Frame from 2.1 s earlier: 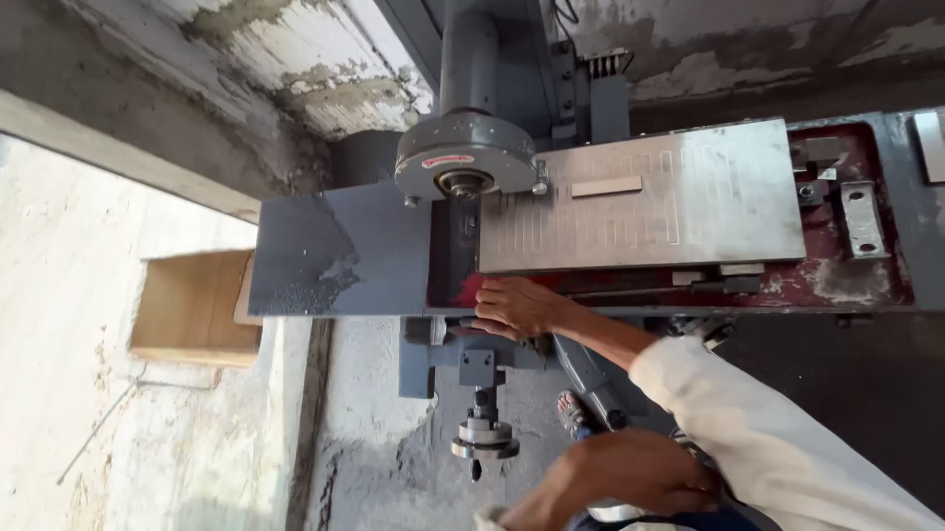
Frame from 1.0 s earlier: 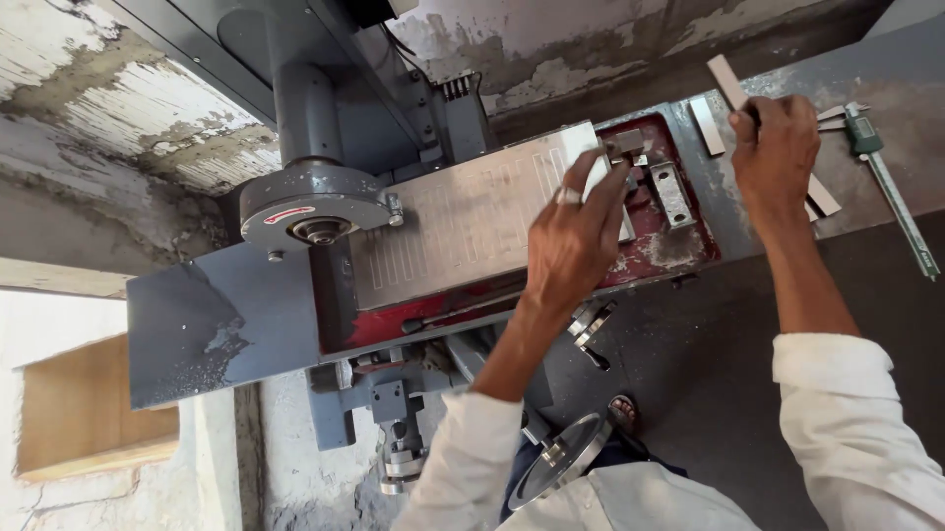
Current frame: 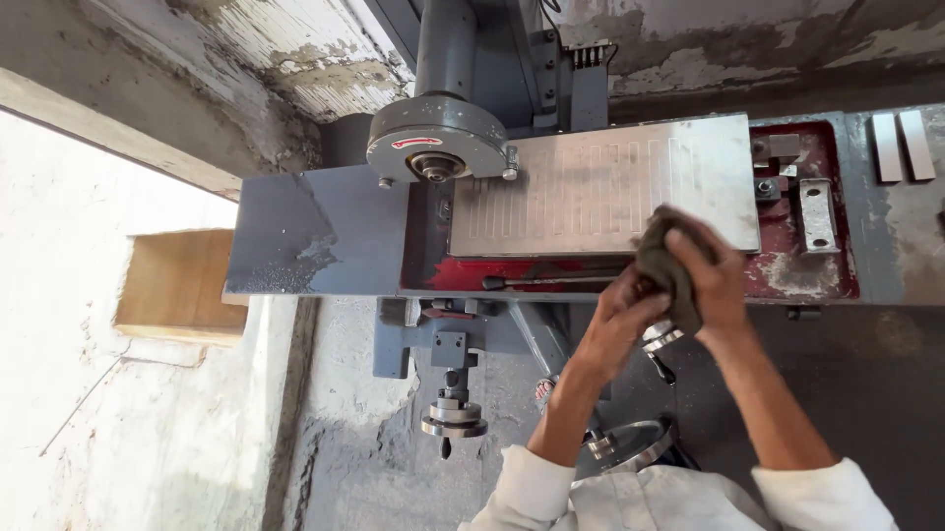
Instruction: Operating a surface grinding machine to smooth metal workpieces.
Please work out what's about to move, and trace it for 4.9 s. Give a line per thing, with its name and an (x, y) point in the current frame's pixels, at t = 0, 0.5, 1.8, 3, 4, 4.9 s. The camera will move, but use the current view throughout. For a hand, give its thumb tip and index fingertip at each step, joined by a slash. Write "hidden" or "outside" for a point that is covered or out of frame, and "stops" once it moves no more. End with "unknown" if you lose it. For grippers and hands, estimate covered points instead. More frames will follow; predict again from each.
dark olive rag: (667, 268) (498, 212) (496, 317) (477, 303) stops
left hand: (664, 296)/(657, 258) (494, 308)/(508, 298) (507, 312)/(505, 309) (450, 230)/(486, 226) (562, 286)/(583, 291) (541, 323)/(557, 323)
right hand: (670, 240)/(669, 212) (502, 248)/(482, 221) (790, 255)/(803, 247) (562, 183)/(561, 162) (569, 175)/(573, 155) (548, 190)/(565, 164)

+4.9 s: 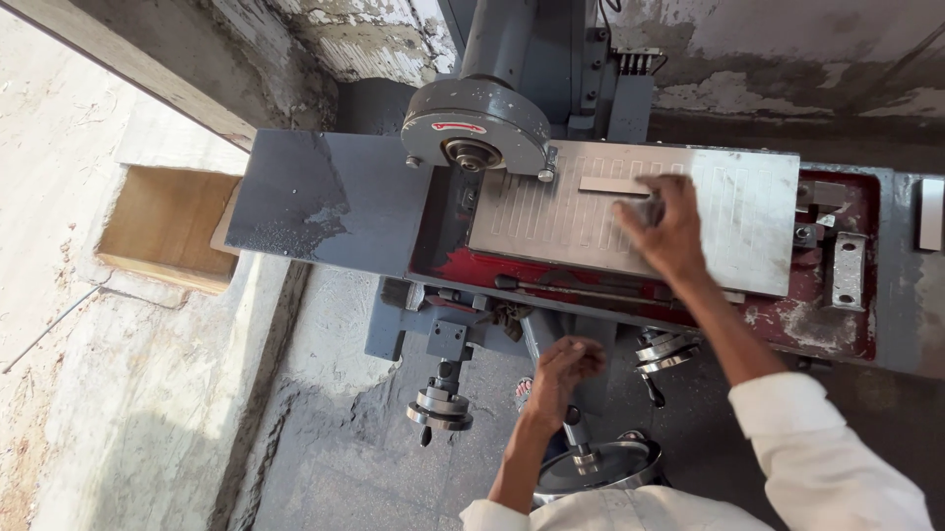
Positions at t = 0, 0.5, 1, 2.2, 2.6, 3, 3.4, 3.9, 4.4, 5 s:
flat metal strip: (614, 186) (50, 348) stops
long chuck lever with black knob: (594, 294) (590, 319) (186, 505) stops
small chrome handwheel: (439, 416) (448, 416) (440, 394) (458, 385) (455, 391) (451, 391) (453, 386) stops
large chrome handwheel: (594, 471) (594, 471) (594, 471) (631, 441) (618, 452) (624, 448) (618, 446) (631, 434) (647, 430) (635, 430)
sliding grinder table with magnetic chuck: (633, 214) (633, 214) (633, 214) (541, 157) (486, 159) (514, 161) (566, 162) (538, 152) (528, 143) (580, 150)
left hand: (579, 346)/(595, 349) (419, 391)/(433, 389) (451, 429)/(425, 397) (406, 370)/(417, 401) (466, 409)/(468, 402) (408, 371)/(432, 392) (427, 365)/(450, 381) (399, 372)/(428, 383) (436, 388)/(417, 367) (407, 372)/(414, 401)
right hand: (614, 208)/(637, 182) (479, 314)/(491, 270) (870, 405)/(896, 404) (684, 459)/(660, 474) (589, 450)/(611, 434) (584, 505)/(588, 498) (554, 490)/(565, 472) (682, 457)/(667, 469) (600, 451)/(612, 445) (586, 456)/(595, 448)

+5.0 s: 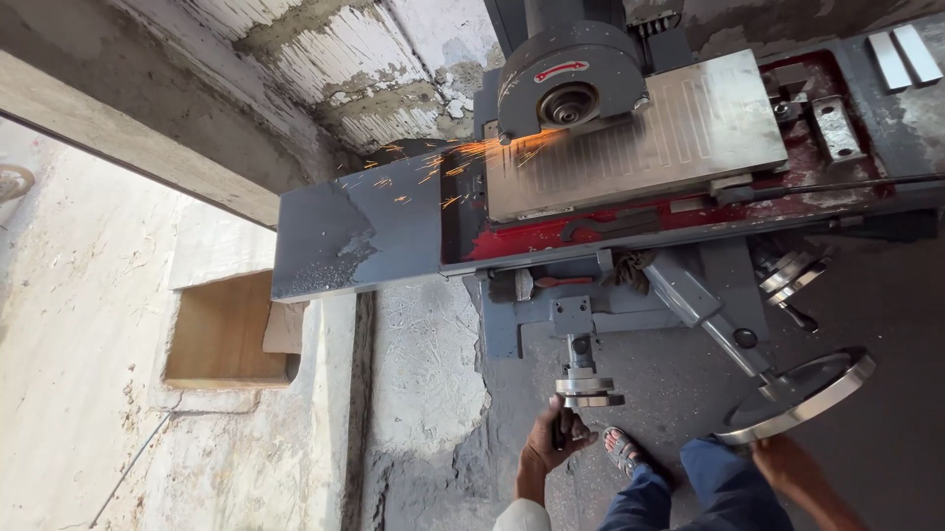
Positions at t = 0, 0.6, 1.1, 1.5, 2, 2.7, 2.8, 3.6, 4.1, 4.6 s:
sliding grinder table with magnetic chuck: (633, 140) (602, 148) (573, 159) (609, 145) (632, 148) (567, 157) (578, 156) (630, 155) (588, 158) (587, 152)
left hand: (549, 394)/(567, 424) (534, 424)/(550, 418) (628, 402)/(613, 396) (610, 409)/(606, 403) (625, 417)/(609, 399) (602, 404)/(572, 398) (595, 413)/(569, 399) (542, 403)/(561, 413) (560, 407)/(566, 394) (561, 400)/(551, 401)
right hand: (757, 442)/(760, 432) (870, 387)/(876, 405) (768, 422)/(767, 410) (871, 374)/(867, 386) (743, 460)/(746, 444) (748, 429)/(758, 415) (749, 443)/(754, 440) (736, 470)/(746, 454) (793, 461)/(798, 463) (799, 446)/(807, 449)

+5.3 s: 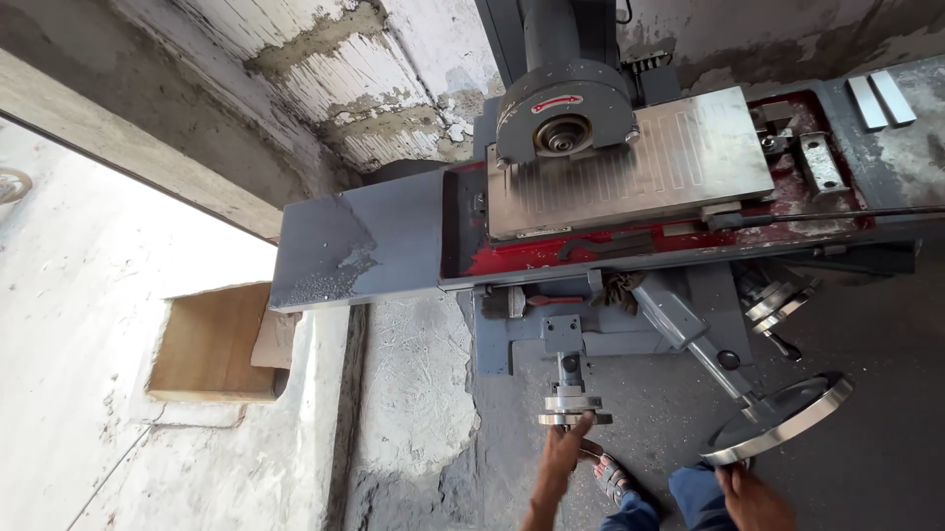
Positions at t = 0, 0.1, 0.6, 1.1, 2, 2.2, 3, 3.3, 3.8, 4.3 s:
sliding grinder table with magnetic chuck: (628, 168) (623, 167) (567, 176) (585, 172) (586, 168) (568, 178) (611, 170) (625, 170) (575, 177) (568, 175)
left hand: (588, 415)/(586, 423) (574, 413)/(584, 420) (596, 428)/(594, 414) (610, 427)/(597, 413) (604, 426)/(588, 414) (603, 423)/(591, 413) (543, 403)/(571, 414) (534, 404)/(548, 420) (534, 399)/(553, 413) (561, 407)/(581, 424)
right hand: (747, 454)/(757, 437) (770, 443)/(779, 429) (732, 453)/(743, 441) (837, 433)/(852, 446) (840, 446)/(847, 433) (727, 467)/(745, 465) (781, 431)/(788, 427) (725, 492)/(723, 468) (761, 467)/(768, 473) (736, 469)/(748, 455)

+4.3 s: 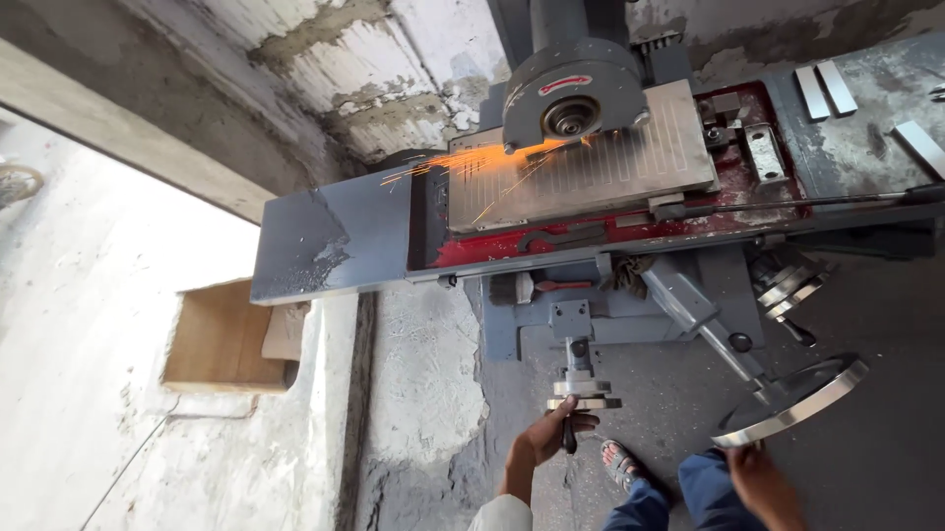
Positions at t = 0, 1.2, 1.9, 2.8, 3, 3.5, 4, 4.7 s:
sliding grinder table with magnetic chuck: (580, 162) (586, 162) (611, 162) (589, 163) (583, 165) (633, 147) (627, 147) (575, 158)
left hand: (571, 394)/(591, 411) (594, 410)/(599, 399) (620, 416)/(616, 407) (568, 387)/(605, 394) (553, 390)/(577, 403) (551, 388)/(574, 397) (559, 388)/(541, 391) (601, 392)/(599, 391)
right hand: (748, 458)/(760, 445) (748, 458)/(758, 464) (841, 405)/(852, 406) (753, 460)/(764, 449) (768, 434)/(779, 414) (812, 408)/(816, 404) (803, 403)/(811, 409) (800, 420)/(782, 400)

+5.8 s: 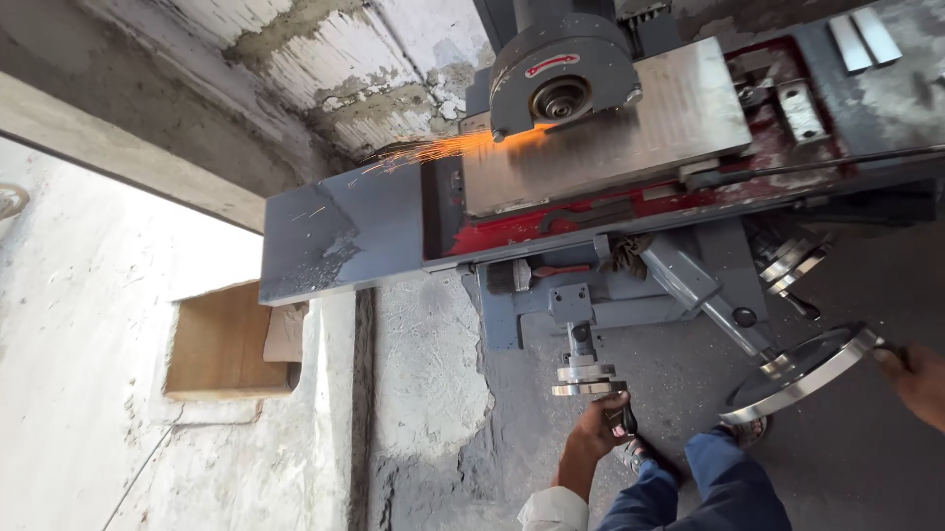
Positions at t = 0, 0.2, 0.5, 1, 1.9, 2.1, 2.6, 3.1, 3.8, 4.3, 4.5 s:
sliding grinder table with magnetic chuck: (604, 133) (593, 135) (570, 141) (612, 135) (581, 138) (570, 138) (609, 128) (627, 129) (579, 137) (626, 122) (638, 127)
left hand: (627, 396)/(624, 395) (631, 395)/(626, 383) (612, 391)/(577, 378) (562, 372)/(602, 380) (571, 376)/(590, 391) (623, 383)/(609, 383) (605, 397)/(600, 388) (627, 400)/(611, 394) (559, 395)/(535, 356) (567, 392)/(583, 408) (622, 399)/(639, 416)
right hand: (861, 363)/(876, 372) (783, 433)/(786, 437) (741, 403)/(758, 390) (830, 378)/(835, 376) (755, 427)/(764, 419) (808, 385)/(775, 374) (839, 368)/(848, 376) (772, 413)/(779, 400) (758, 415)/(768, 411) (770, 405)/(780, 392) (734, 452)/(740, 438)

